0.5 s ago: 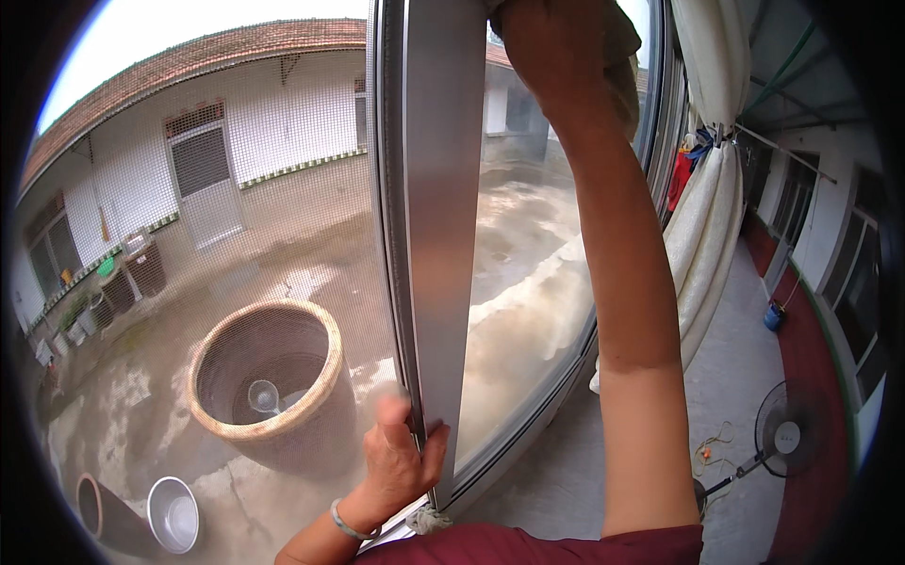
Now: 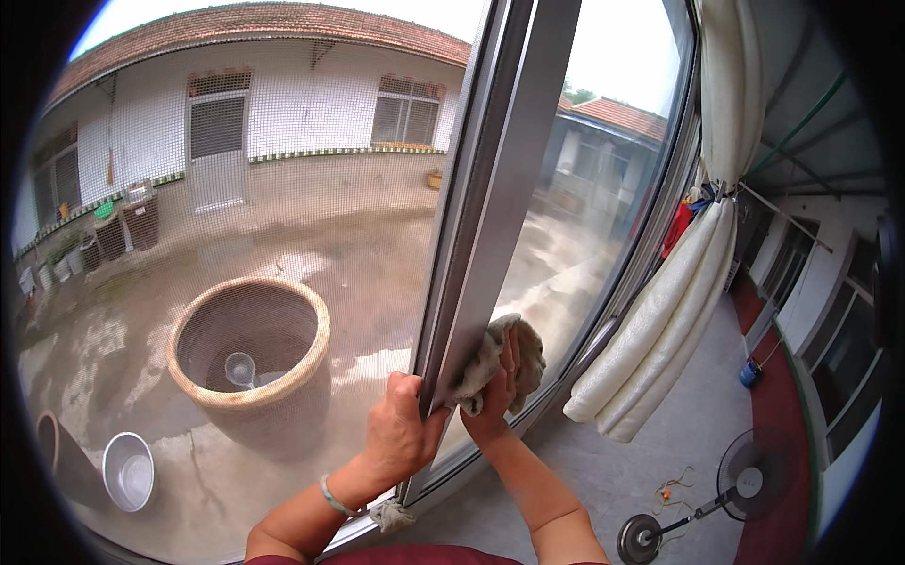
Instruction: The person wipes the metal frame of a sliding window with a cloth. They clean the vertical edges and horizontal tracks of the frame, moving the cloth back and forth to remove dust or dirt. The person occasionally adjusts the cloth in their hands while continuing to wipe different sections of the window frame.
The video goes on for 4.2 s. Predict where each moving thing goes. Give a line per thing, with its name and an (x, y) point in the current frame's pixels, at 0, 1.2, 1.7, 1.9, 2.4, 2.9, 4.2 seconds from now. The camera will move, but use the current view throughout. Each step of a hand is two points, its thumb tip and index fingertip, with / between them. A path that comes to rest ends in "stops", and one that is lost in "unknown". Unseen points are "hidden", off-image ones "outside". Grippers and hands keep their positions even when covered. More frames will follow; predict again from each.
gray-beige cleaning cloth: (503, 362) outside outside outside (523, 93) (449, 374) hidden
left hand: (443, 413)/(424, 383) (447, 419)/(427, 398) (443, 422)/(421, 405) (442, 422)/(421, 405) (440, 415)/(421, 390) (422, 436)/(420, 408) (357, 520)/(360, 512)
right hand: (458, 368)/(485, 338) outside unknown

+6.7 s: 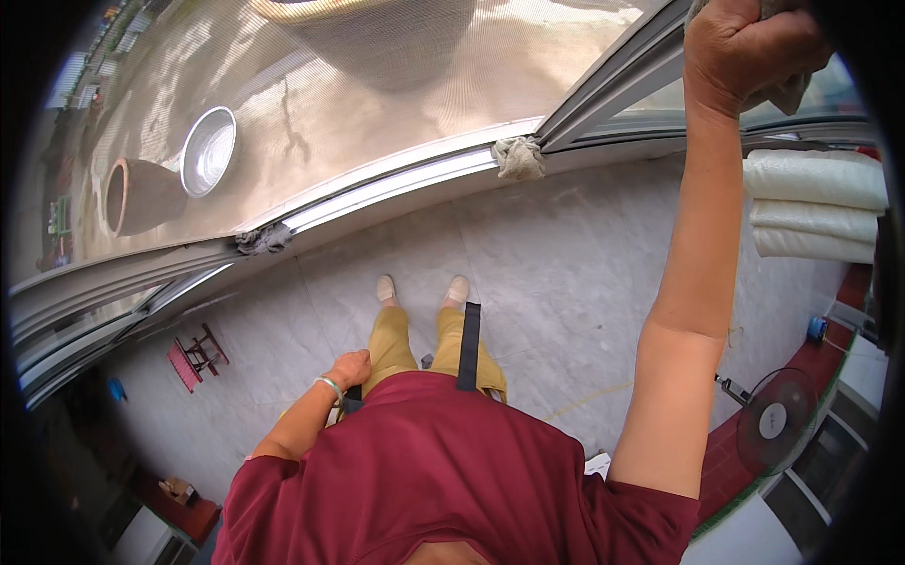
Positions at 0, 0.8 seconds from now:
left hand: (367, 367)/(366, 366) (264, 377)/(266, 377)

